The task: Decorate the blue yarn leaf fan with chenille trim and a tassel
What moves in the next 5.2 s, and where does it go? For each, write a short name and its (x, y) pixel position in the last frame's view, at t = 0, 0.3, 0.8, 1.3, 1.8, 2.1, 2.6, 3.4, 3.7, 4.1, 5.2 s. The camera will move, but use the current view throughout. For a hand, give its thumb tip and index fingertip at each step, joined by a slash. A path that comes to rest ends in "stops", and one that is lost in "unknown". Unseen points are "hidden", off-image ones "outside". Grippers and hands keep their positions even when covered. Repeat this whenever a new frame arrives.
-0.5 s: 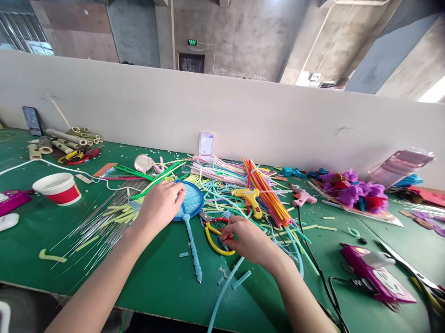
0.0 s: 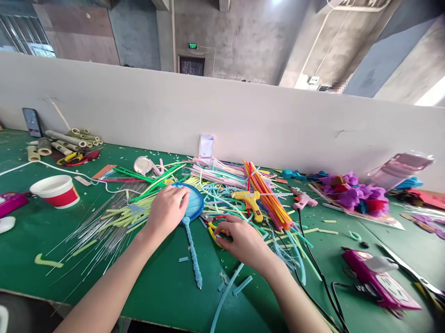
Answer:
bundle of orange, red and yellow chenille stems: (268, 196) (268, 196) (268, 196) (268, 196) (268, 196) (268, 196) (268, 196) (262, 186) (260, 184) (261, 185) (267, 181)
left hand: (187, 194)/(190, 195) (188, 196)/(190, 197) (183, 194)/(186, 195) (186, 197)/(189, 198) (204, 213)/(206, 215) (205, 214)/(207, 216) (220, 223)/(220, 227) (216, 216)/(214, 224) (214, 215)/(213, 223) (214, 216)/(213, 223) (220, 217)/(220, 224)
right hand: (220, 237)/(216, 235) (214, 240)/(216, 237) (220, 235)/(212, 238) (216, 230)/(213, 234) (227, 231)/(219, 233) (219, 233)/(218, 239) (222, 218)/(223, 219) (261, 207)/(265, 208) (264, 208)/(265, 210) (257, 206)/(261, 209) (288, 168)/(293, 172)

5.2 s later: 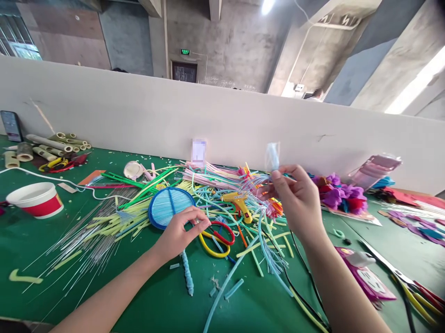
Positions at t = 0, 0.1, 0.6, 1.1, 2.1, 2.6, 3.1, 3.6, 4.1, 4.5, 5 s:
light blue tassel: (273, 157) (255, 163) (257, 158) (253, 177) (231, 191) (222, 215) (222, 221) (226, 215) (245, 214) (239, 214) (225, 223)
left hand: (210, 221)/(211, 228) (222, 224)/(222, 230) (253, 231)/(251, 241) (244, 234)/(242, 242) (232, 214)/(230, 219) (219, 209)/(217, 216) (216, 226)/(213, 233) (220, 228)/(220, 237) (217, 223)/(217, 230) (209, 211)/(211, 216) (213, 214)/(209, 216)
right hand: (271, 172)/(276, 175) (257, 177)/(262, 180) (258, 168)/(261, 175) (259, 179)/(263, 186) (233, 195)/(233, 202) (224, 204)/(220, 209) (225, 195)/(225, 200) (248, 183)/(248, 181) (266, 179)/(263, 185) (252, 183)/(249, 187) (233, 196)/(230, 198)

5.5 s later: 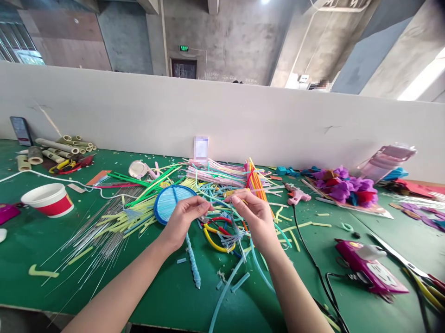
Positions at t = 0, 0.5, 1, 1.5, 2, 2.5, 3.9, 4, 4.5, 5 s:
left hand: (211, 202)/(211, 211) (210, 202)/(207, 214) (213, 203)/(212, 215) (213, 208)/(210, 219) (212, 209)/(211, 218) (211, 213)/(209, 222) (208, 208)/(210, 214) stops
right hand: (231, 197)/(227, 203) (213, 206)/(211, 203) (214, 211)/(211, 213) (215, 207)/(215, 210) (214, 209)/(215, 211) (214, 212)/(214, 215) (220, 205)/(217, 201) (219, 206)/(221, 203) (217, 209)/(218, 208) (216, 211)/(213, 209)

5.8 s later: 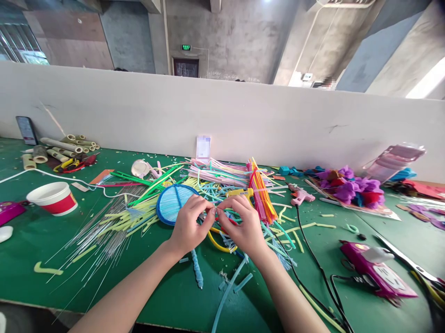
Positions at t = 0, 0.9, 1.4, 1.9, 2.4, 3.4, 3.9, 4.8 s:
left hand: (214, 208)/(214, 215) (211, 207)/(213, 212) (210, 208)/(213, 211) (200, 199)/(202, 204) (208, 201)/(209, 204) (214, 206)/(214, 209) (213, 208)/(214, 212) (211, 209)/(216, 213)

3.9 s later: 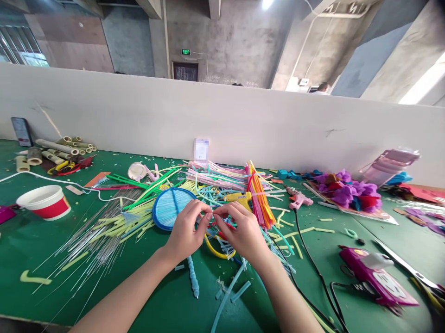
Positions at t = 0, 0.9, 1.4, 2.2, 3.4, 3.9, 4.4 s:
blue yarn leaf fan: (175, 213) (175, 213) (175, 213) (175, 213) (151, 230) (163, 228) (162, 229)
light blue tassel: hidden hidden hidden (235, 245) (252, 246) hidden hidden
left hand: (210, 213)/(211, 217) (207, 214)/(213, 218) (209, 208)/(210, 212) (190, 275)/(203, 271) (226, 196)/(222, 208) (223, 225)/(230, 220) (228, 224)/(233, 220)
right hand: (217, 216)/(214, 217) (215, 218)/(214, 221) (215, 211)/(214, 212) (227, 202)/(229, 209) (239, 206)/(238, 215) (242, 221)/(241, 221) (242, 224)/(240, 222)

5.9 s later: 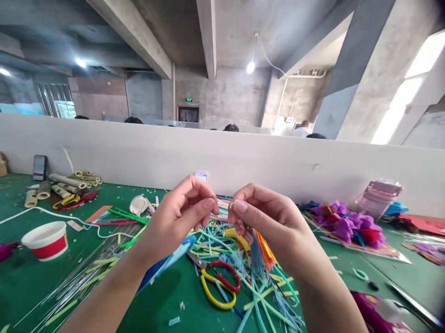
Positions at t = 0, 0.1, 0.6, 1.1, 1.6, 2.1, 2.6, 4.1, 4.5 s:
blue yarn leaf fan: (167, 262) (176, 272) (176, 281) (179, 279) (180, 283) (182, 283) (177, 295) (185, 289) (188, 291)
light blue tassel: (256, 254) (253, 255) (248, 251) (225, 254) (229, 260) (231, 262) (232, 264) (246, 258) (246, 256)
small metal jump ring: (230, 206) (225, 202) (216, 206) (222, 214) (226, 216) (228, 220) (229, 218) (224, 208) (227, 213)
left hand: (215, 199)/(214, 203) (215, 199)/(214, 206) (212, 213)/(211, 220) (220, 215)/(219, 215) (229, 227)/(226, 221) (228, 230)/(223, 225) (233, 232)/(224, 226) (227, 221)/(222, 212) (230, 230)/(224, 222)
right hand: (231, 201)/(231, 212) (227, 198)/(227, 208) (218, 205)/(219, 210) (225, 208)/(230, 203) (227, 212)/(232, 203) (229, 218)/(233, 205) (226, 218)/(236, 207) (221, 214)/(223, 212) (222, 220)/(226, 217)

